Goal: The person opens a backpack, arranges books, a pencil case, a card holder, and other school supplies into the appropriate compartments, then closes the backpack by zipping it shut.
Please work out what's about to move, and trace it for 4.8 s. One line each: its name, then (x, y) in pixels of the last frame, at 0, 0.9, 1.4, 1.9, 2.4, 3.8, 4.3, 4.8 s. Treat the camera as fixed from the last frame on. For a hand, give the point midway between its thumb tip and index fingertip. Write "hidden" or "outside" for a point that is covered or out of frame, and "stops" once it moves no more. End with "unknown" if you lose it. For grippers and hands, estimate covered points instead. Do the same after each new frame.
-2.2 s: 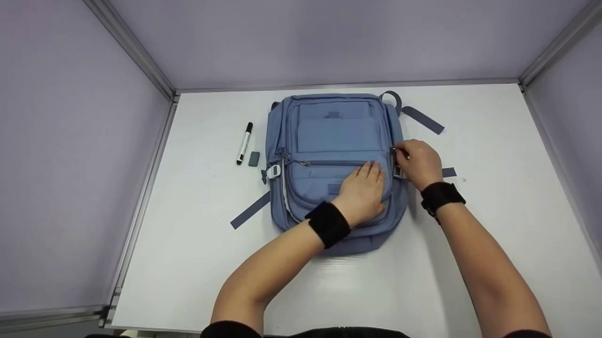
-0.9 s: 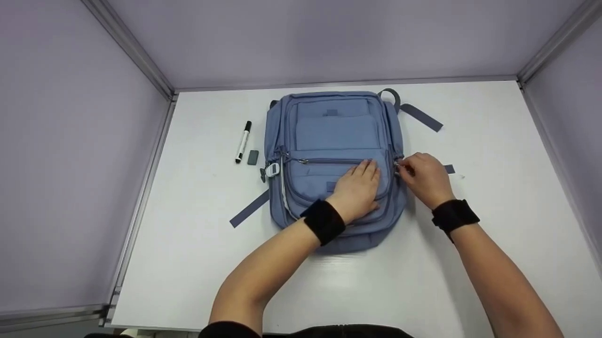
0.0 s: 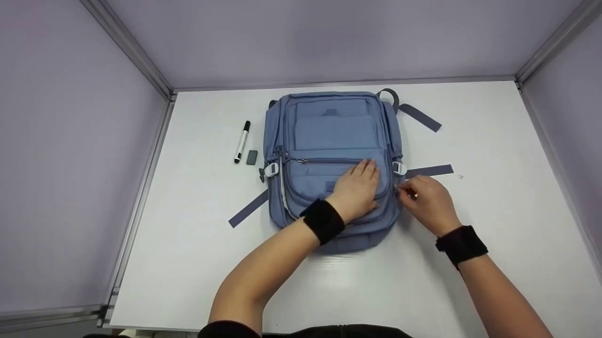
right hand: (399, 189) (395, 213) (396, 212) (393, 217) (378, 227) (376, 215) stops

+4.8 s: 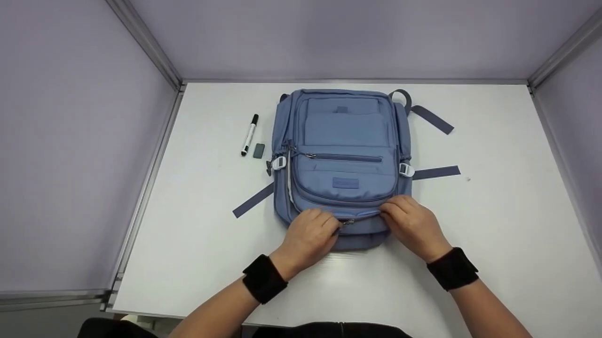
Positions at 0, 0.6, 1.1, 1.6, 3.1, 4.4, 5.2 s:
left hand: (337, 225) (315, 225) (317, 224) (313, 221) (293, 211) (287, 199) (281, 161)
right hand: (382, 209) (379, 209) (336, 218) (335, 214) (336, 215) (316, 210) (317, 210)

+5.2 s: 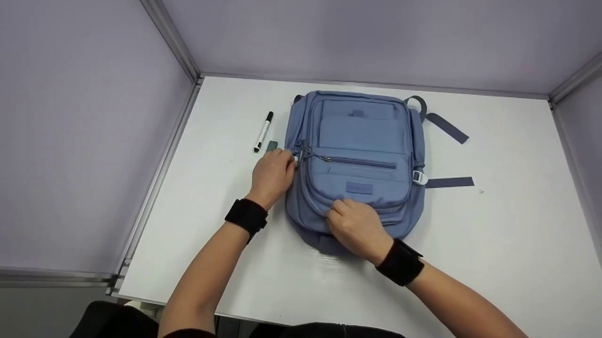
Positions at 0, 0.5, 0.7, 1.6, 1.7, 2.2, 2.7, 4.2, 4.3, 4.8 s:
left hand: (294, 162) (297, 142) (297, 141) (306, 145) (306, 146) (304, 149) (302, 158) (303, 178) (304, 181) (316, 195)
right hand: (330, 213) (330, 214) (329, 213) (347, 192) (346, 192) (343, 194) (343, 193) (316, 157) stops

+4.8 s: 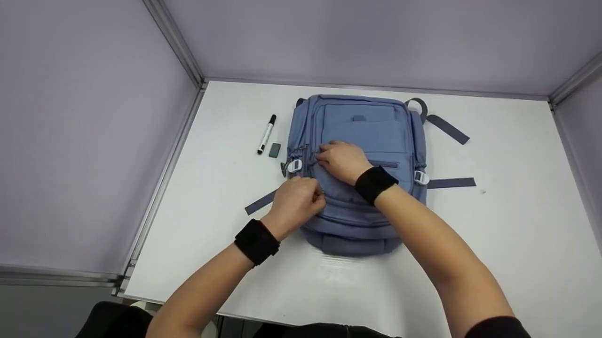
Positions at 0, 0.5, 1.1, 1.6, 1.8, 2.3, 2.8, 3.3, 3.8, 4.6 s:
left hand: (319, 195) (316, 199) (314, 185) (318, 187) (318, 187) (316, 188) (328, 190) (357, 201) stops
right hand: (318, 158) (322, 175) (323, 195) (327, 197) (331, 199) (355, 207) (369, 208) (366, 208) (367, 206) (395, 203)

